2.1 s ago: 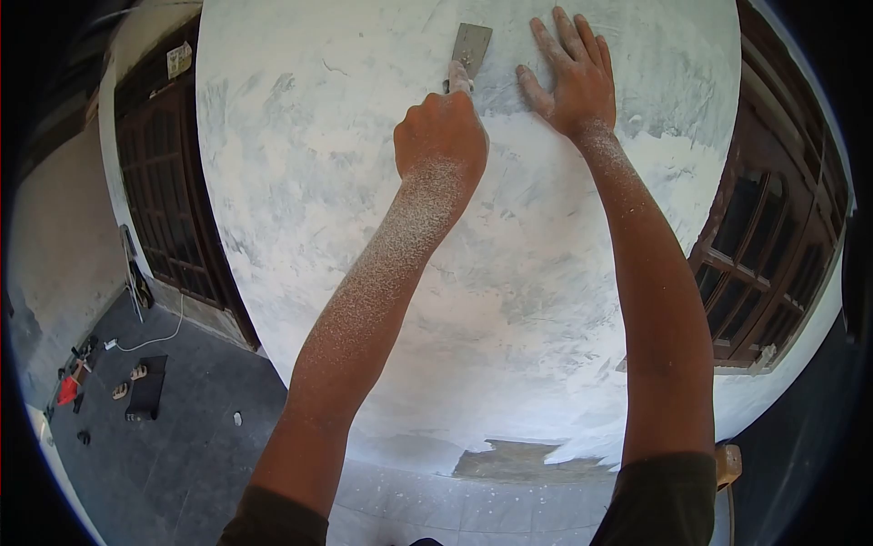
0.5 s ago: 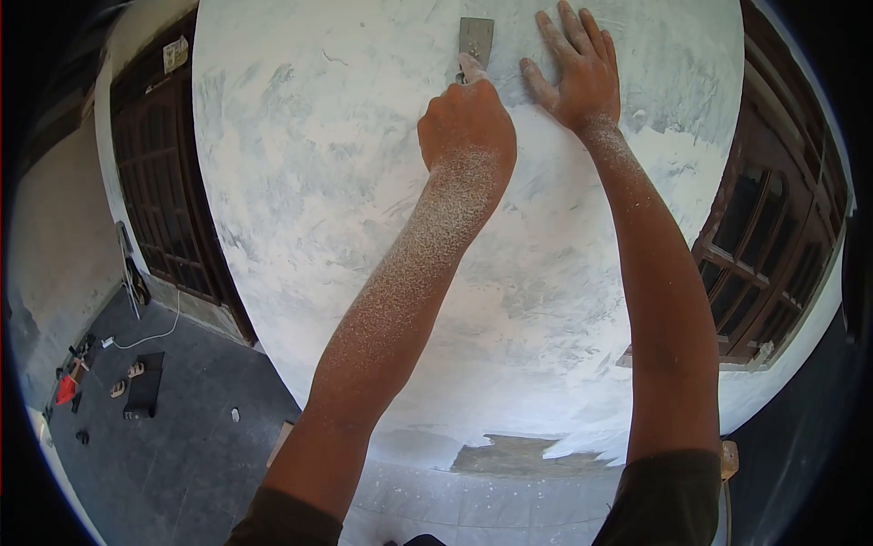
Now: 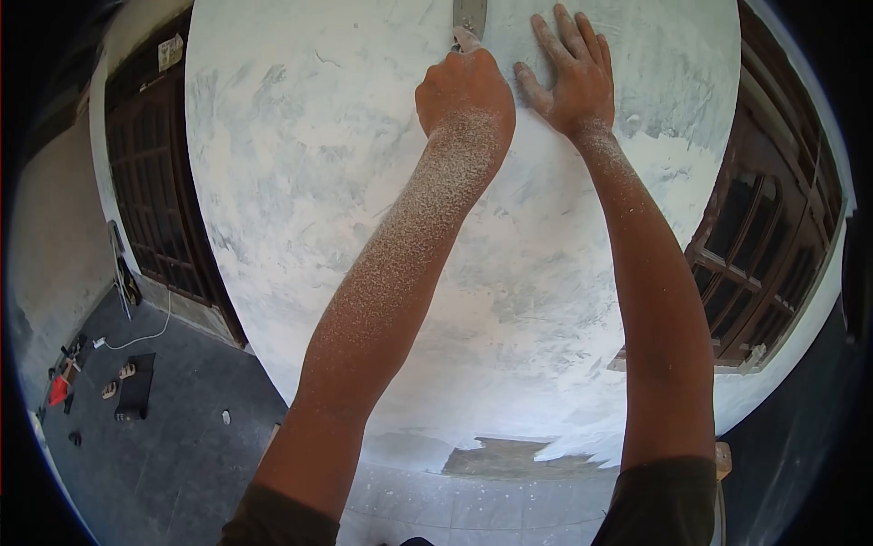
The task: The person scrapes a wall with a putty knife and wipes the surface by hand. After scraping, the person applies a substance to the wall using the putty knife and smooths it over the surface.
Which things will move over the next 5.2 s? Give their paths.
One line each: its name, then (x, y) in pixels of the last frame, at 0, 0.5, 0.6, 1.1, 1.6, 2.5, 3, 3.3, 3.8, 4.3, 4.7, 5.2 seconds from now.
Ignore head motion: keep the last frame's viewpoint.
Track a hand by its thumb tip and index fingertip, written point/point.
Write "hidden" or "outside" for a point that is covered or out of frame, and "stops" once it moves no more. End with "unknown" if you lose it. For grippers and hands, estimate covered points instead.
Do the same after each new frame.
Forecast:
metal putty knife: (468, 26) (470, 49) (470, 60) (473, 25) (476, 41) (474, 48) (474, 20) (469, 19) (469, 23) (467, 42) (471, 35) (472, 8)
left hand: (471, 85)/(452, 52) (472, 99)/(457, 74) (470, 111)/(456, 97) (472, 84)/(461, 81) (474, 96)/(456, 55) (475, 102)/(455, 62) (475, 74)/(455, 36) (467, 74)/(450, 39) (465, 77)/(451, 51) (464, 85)/(450, 67) (464, 82)/(450, 64) (472, 68)/(456, 61)

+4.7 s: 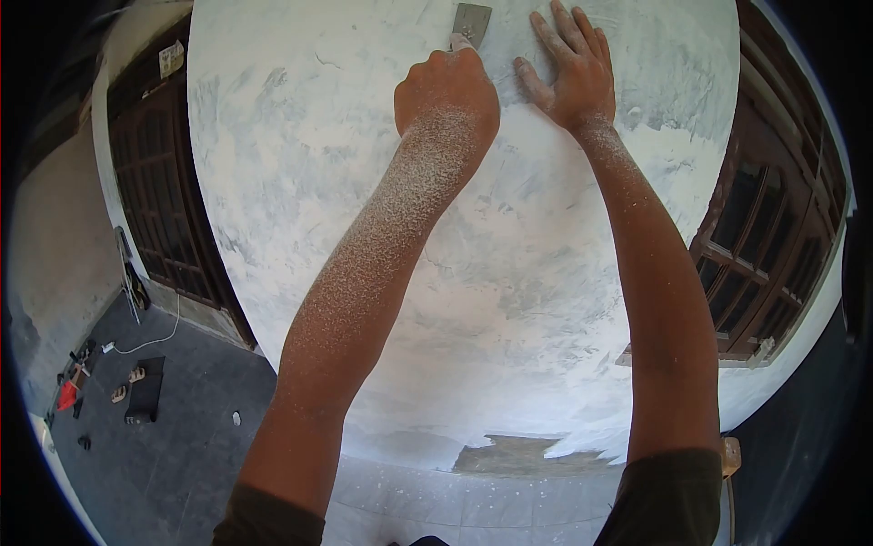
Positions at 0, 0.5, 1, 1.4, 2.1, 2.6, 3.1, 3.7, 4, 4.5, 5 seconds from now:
metal putty knife: (468, 33) (468, 6) (466, 27) (465, 33) (467, 18) (468, 30) (476, 5) (467, 29) (469, 25) (472, 22) (474, 2)
left hand: (463, 80)/(449, 63) (471, 65)/(455, 59) (465, 75)/(450, 53) (463, 79)/(449, 58) (469, 75)/(455, 53) (467, 76)/(454, 51) (478, 59)/(462, 46) (466, 76)/(452, 57) (473, 72)/(456, 57) (470, 72)/(454, 54) (475, 63)/(459, 42)

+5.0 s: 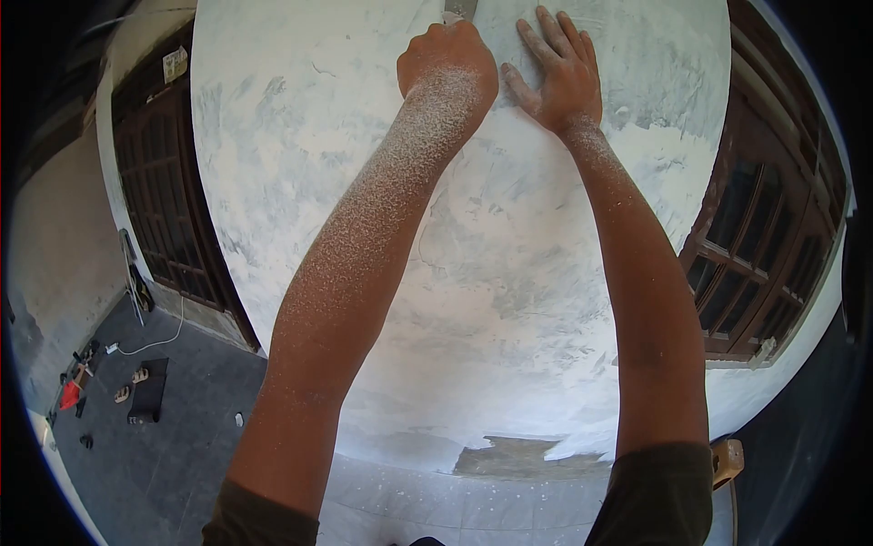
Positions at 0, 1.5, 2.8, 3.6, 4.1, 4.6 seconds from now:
metal putty knife: (460, 10) (453, 7) (455, 31) (455, 28) (456, 6) outside

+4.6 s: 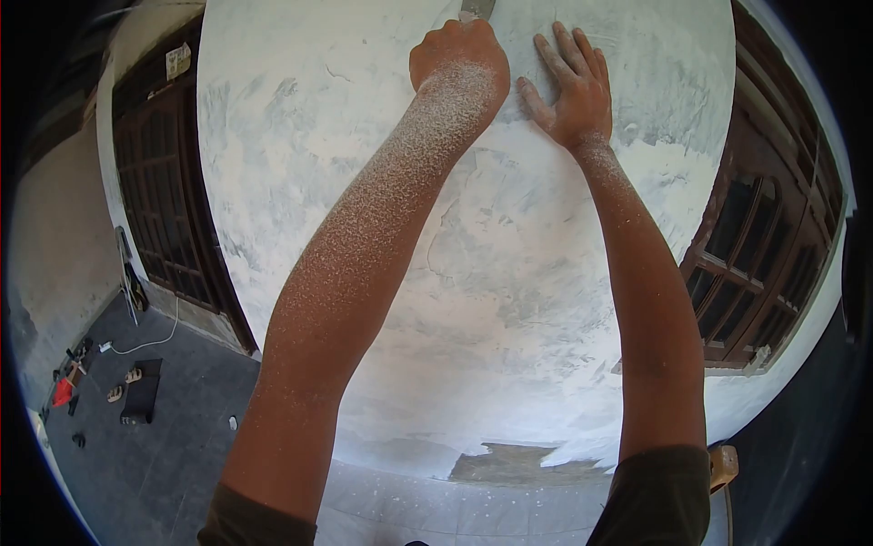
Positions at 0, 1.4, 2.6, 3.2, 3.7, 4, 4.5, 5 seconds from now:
metal putty knife: (475, 10) (476, 34) (437, 23) (436, 5) outside outside outside outside
left hand: (475, 66)/(463, 51) (478, 83)/(463, 71) (416, 50)/(421, 19) (393, 24)/(391, 14) (384, 14)/outside (394, 5)/outside outside (390, 3)/outside

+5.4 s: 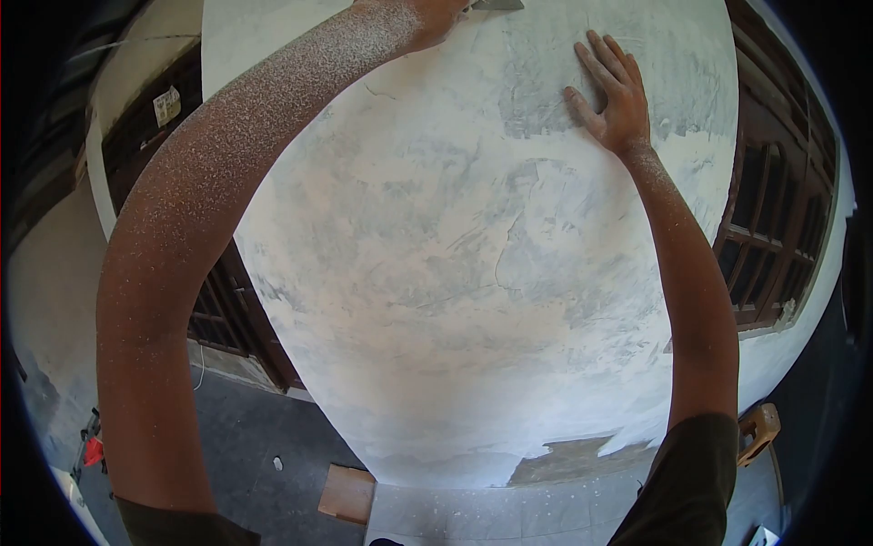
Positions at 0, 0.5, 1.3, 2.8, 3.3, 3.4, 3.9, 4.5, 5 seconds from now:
left hand: (438, 7)/(436, 0) (438, 8)/outside (449, 16)/(436, 2) (450, 13)/outside (448, 23)/(441, 5) (446, 34)/(440, 18) (460, 36)/(445, 21) (444, 10)/(433, 0) (446, 8)/(437, 1)

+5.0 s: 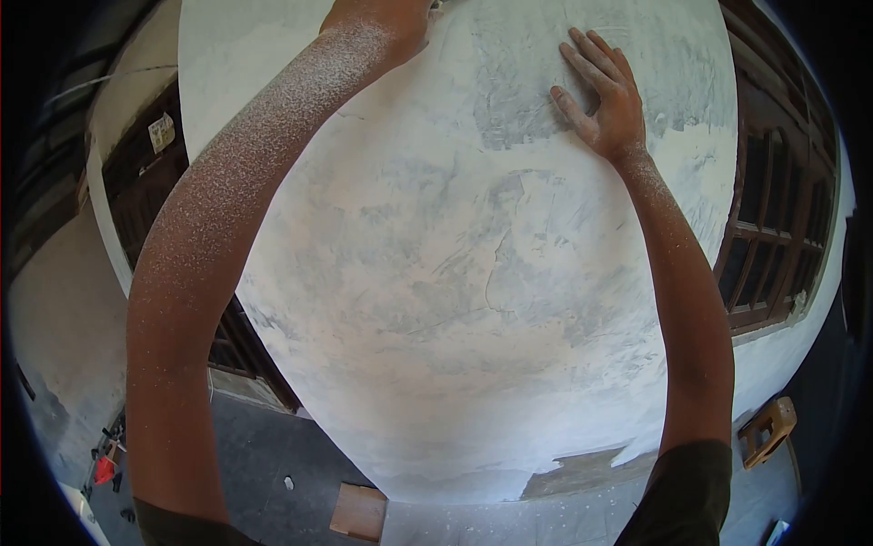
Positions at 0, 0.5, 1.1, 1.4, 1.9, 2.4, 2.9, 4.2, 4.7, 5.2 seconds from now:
metal putty knife: (436, 4) (448, 9) (474, 40) (486, 31) (494, 67) (494, 77) (487, 31) (486, 29) (494, 72) (488, 52)
left hand: (407, 16)/(399, 10) (421, 39)/(420, 24) (456, 84)/(450, 45) (483, 85)/(465, 59) (499, 118)/(479, 94) (502, 123)/(475, 86) (492, 72)/(467, 40) (489, 73)/(463, 40) (503, 107)/(474, 72) (502, 95)/(470, 63)

